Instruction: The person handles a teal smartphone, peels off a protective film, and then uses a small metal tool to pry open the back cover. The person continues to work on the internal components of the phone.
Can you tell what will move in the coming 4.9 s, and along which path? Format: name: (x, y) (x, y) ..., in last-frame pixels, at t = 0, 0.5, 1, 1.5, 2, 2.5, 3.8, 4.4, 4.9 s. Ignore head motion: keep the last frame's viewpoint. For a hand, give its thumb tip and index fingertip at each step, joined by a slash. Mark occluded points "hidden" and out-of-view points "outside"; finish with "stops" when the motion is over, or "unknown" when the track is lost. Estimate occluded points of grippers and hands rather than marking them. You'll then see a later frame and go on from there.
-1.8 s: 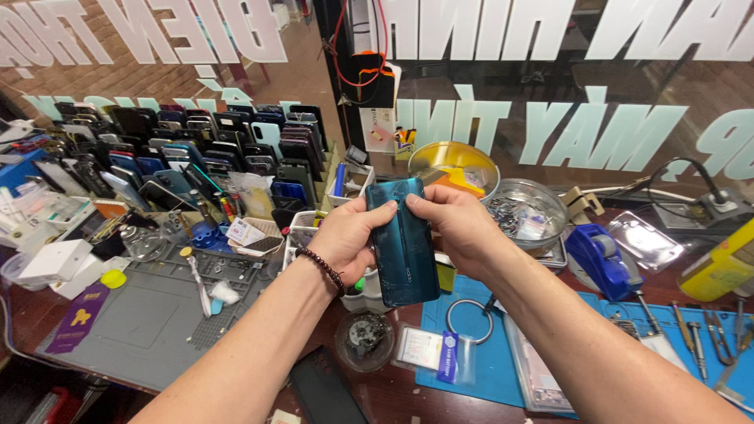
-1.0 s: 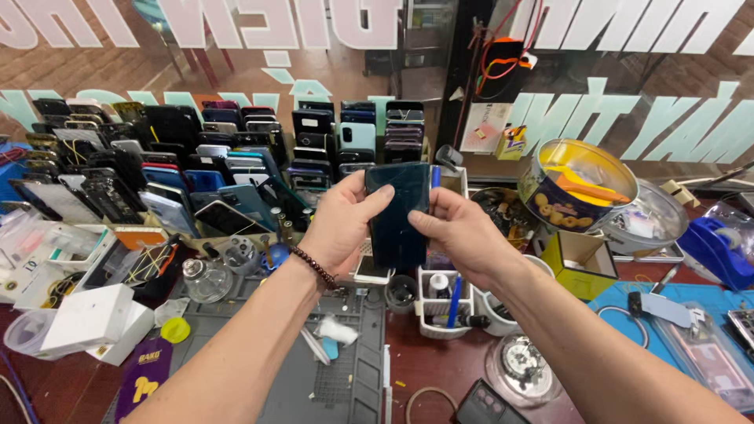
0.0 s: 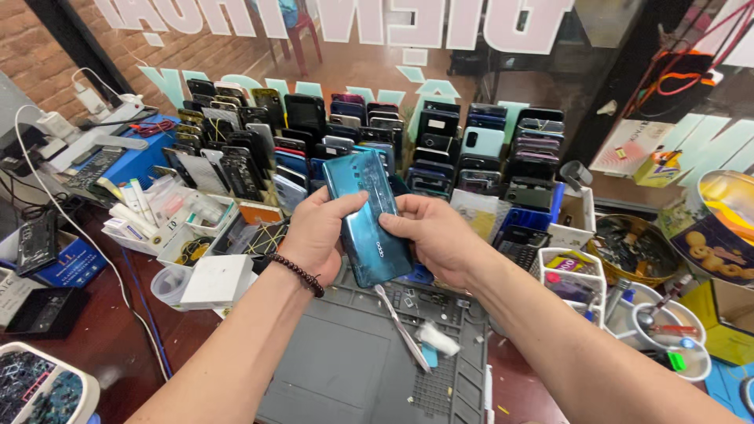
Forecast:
teal smartphone: (368, 218) (157, 213) (74, 251) (100, 250) (116, 253) (115, 255) (182, 181) (191, 186) (186, 179)
yellow rubber band: hidden hidden hidden (197, 245) (195, 223) (198, 228) (172, 155) (193, 173) (186, 173)
left hand: (362, 193)/(365, 185) (153, 188)/(175, 189) (70, 229)/(88, 225) (89, 226)/(112, 223) (97, 215)/(123, 217) (97, 220)/(117, 221) (150, 134)/(162, 137) (173, 162)/(190, 160) (131, 164)/(151, 159)
right hand: (381, 215)/(375, 216) (224, 206)/(226, 207) (224, 254)/(230, 251) (193, 240)/(201, 239) (193, 217)/(195, 218) (202, 225)/(205, 226) (191, 184)/(204, 186) (199, 182)/(209, 180) (227, 174)/(230, 168)

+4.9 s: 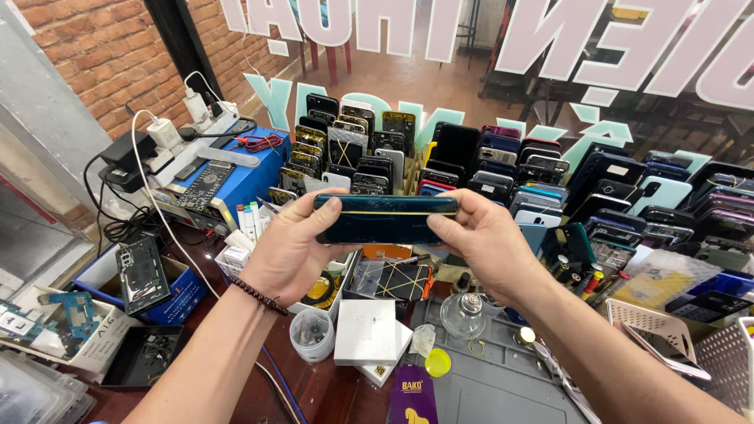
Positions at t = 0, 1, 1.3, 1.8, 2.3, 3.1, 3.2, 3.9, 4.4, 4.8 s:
teal smartphone: (385, 220) (391, 220) (391, 223) (376, 241) (244, 272) (253, 286) (259, 285) (410, 275) (468, 325) (491, 342)
yellow rubber band: (385, 213) (395, 223) (396, 224) (378, 236) (230, 278) (239, 294) (243, 292) (393, 277) (450, 327) (472, 345)
yellow rubber band: hidden hidden hidden hidden hidden hidden hidden (535, 350) (522, 388) (526, 387)
small bunch of yellow rubber bands: hidden hidden hidden hidden hidden hidden (299, 273) (531, 346) (544, 397) (543, 397)
left hand: (332, 201)/(345, 194) (372, 224)/(373, 212) (373, 226)/(374, 216) (361, 250)/(356, 224) (228, 247)/(233, 247) (241, 257)/(249, 257) (245, 255)/(252, 258) (407, 241)/(416, 247) (468, 284)/(473, 285) (487, 298)/(497, 305)
right hand: (434, 218)/(427, 209) (430, 217)/(425, 207) (429, 217)/(422, 211) (394, 224)/(392, 220) (316, 262)/(315, 260) (310, 279)/(313, 277) (314, 272)/(318, 275) (539, 339)/(538, 348) (527, 394)/(532, 367) (538, 376)/(531, 371)

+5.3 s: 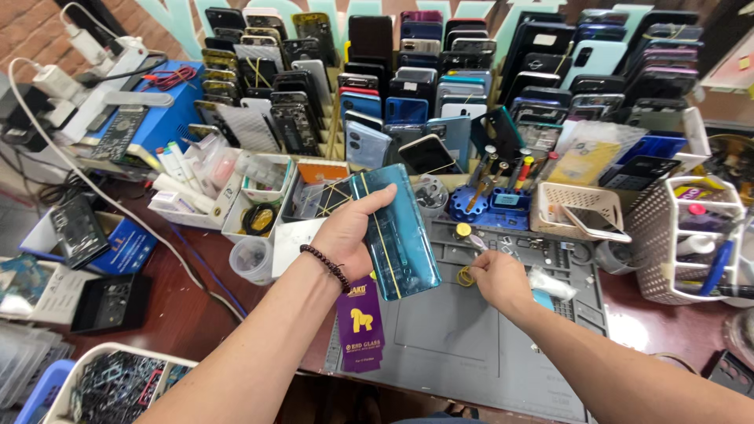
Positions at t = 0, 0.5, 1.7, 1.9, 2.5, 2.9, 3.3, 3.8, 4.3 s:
teal smartphone: (396, 232) (411, 232) (403, 240) (403, 239) (405, 237) (429, 226) (444, 222) (403, 160) (413, 177)
yellow rubber band: (381, 236) (396, 236) (389, 245) (389, 244) (389, 243) (412, 229) (428, 227) (389, 174) (399, 188)
yellow rubber band: (467, 276) (468, 275) (455, 279) (455, 280) (465, 266) (452, 153) (455, 144) (437, 144) (425, 159)
left hand: (391, 189)/(400, 194) (408, 186)/(415, 191) (398, 192)/(405, 196) (397, 191)/(406, 196) (398, 187)/(402, 193) (435, 174)/(435, 177) (458, 167)/(466, 142) (368, 96)/(377, 100) (375, 125)/(385, 127)
right hand: (468, 267)/(472, 267) (472, 263)/(473, 255) (456, 275)/(458, 269) (455, 277)/(458, 272) (465, 252)/(468, 241) (461, 149)/(461, 143) (469, 145)/(463, 130) (482, 196)/(485, 152) (474, 198)/(481, 166)

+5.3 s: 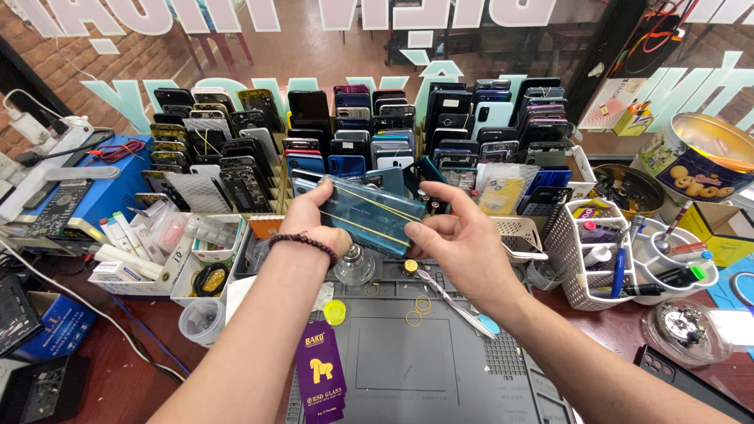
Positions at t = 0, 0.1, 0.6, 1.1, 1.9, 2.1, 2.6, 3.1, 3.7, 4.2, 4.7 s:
teal smartphone: (370, 217) (370, 217) (392, 214) (402, 217) (377, 213) (372, 213) (372, 204) (374, 207) (370, 204) stops
yellow rubber band: (376, 203) (376, 202) (394, 198) (399, 200) (389, 207) (386, 208) (384, 199) (389, 202) (383, 200) stops
yellow rubber band: (364, 230) (365, 230) (389, 228) (402, 232) (362, 221) (360, 222) (357, 212) (362, 213) (355, 211) stops
left hand: (325, 177)/(332, 178) (327, 180)/(333, 182) (334, 187)/(348, 177) (337, 202)/(348, 196) (372, 217)/(379, 201) (350, 187)/(374, 187) (326, 171)/(363, 173) (331, 172)/(368, 173) (328, 169)/(368, 173) (329, 166)/(367, 172) (328, 162)/(363, 163)
right hand: (419, 229)/(422, 197) (419, 225)/(415, 203) (441, 207)/(434, 192) (448, 196)/(439, 184) (403, 209)/(401, 191) (393, 218)/(394, 185) (399, 205)/(392, 181) (403, 211)/(396, 184) (396, 213)/(393, 185) (394, 208)/(391, 181) (397, 205)/(392, 180)

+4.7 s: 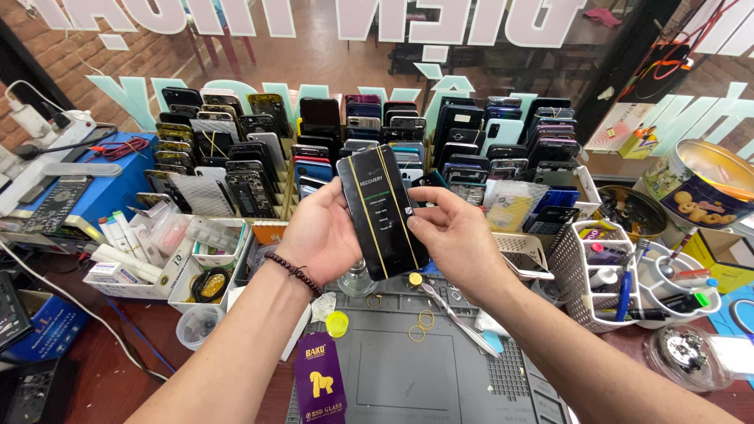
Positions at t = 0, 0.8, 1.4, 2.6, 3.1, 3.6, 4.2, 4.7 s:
teal smartphone: (383, 212) (374, 239) (369, 237) (358, 218) (355, 219) (357, 224) (359, 229) (366, 235)
yellow rubber band: (397, 208) (393, 252) (390, 259) (374, 215) (371, 215) (375, 220) (375, 218) (382, 231)
yellow rubber band: (368, 218) (362, 243) (358, 246) (347, 220) (346, 219) (351, 224) (353, 229) (352, 238)
left hand: (342, 173)/(378, 175) (345, 187)/(390, 195) (344, 180)/(390, 185) (317, 165)/(374, 176) (316, 172)/(367, 190) (319, 180)/(371, 194) (322, 179)/(374, 195) (320, 196)/(362, 202)
right hand: (410, 221)/(406, 194) (365, 223)/(367, 172) (354, 232)/(360, 172) (392, 211)/(398, 177) (384, 236)/(379, 206) (373, 239)/(371, 208) (370, 250)/(372, 209) (389, 242)/(387, 213)

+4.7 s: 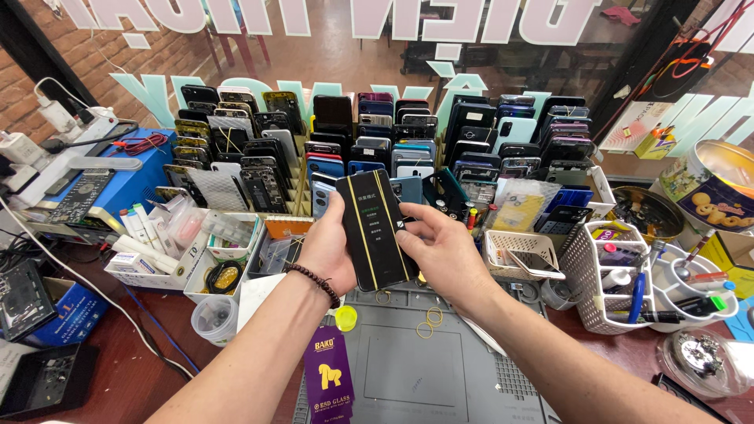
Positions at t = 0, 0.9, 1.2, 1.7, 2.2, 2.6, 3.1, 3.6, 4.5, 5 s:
teal smartphone: (377, 230) (385, 223) (388, 218) (382, 216) (388, 217) (409, 221) (418, 222) (422, 220) (425, 230) (449, 235)
yellow rubber band: (392, 226) (398, 218) (404, 215) (388, 213) (402, 212) (426, 213) (436, 215) (440, 215) (443, 226) (469, 233)
yellow rubber band: (363, 233) (370, 229) (373, 224) (366, 225) (377, 225) (402, 220) (410, 221) (415, 222) (418, 230) (443, 235)
left hand: (332, 191)/(373, 198) (346, 189)/(371, 188) (348, 184)/(370, 182) (345, 186)/(374, 186) (353, 186)/(382, 186) (374, 196)/(396, 189) (386, 203)/(410, 199) (394, 207)/(416, 201) (396, 214)/(418, 213) (422, 218)/(444, 216)
right hand: (399, 237)/(398, 209) (405, 231)/(404, 198) (410, 230)/(411, 200) (401, 225)/(403, 198) (415, 210)/(390, 220) (437, 216)/(430, 204) (449, 213)/(437, 200) (453, 209)/(438, 199) (455, 220)/(438, 210) (481, 228)/(465, 217)

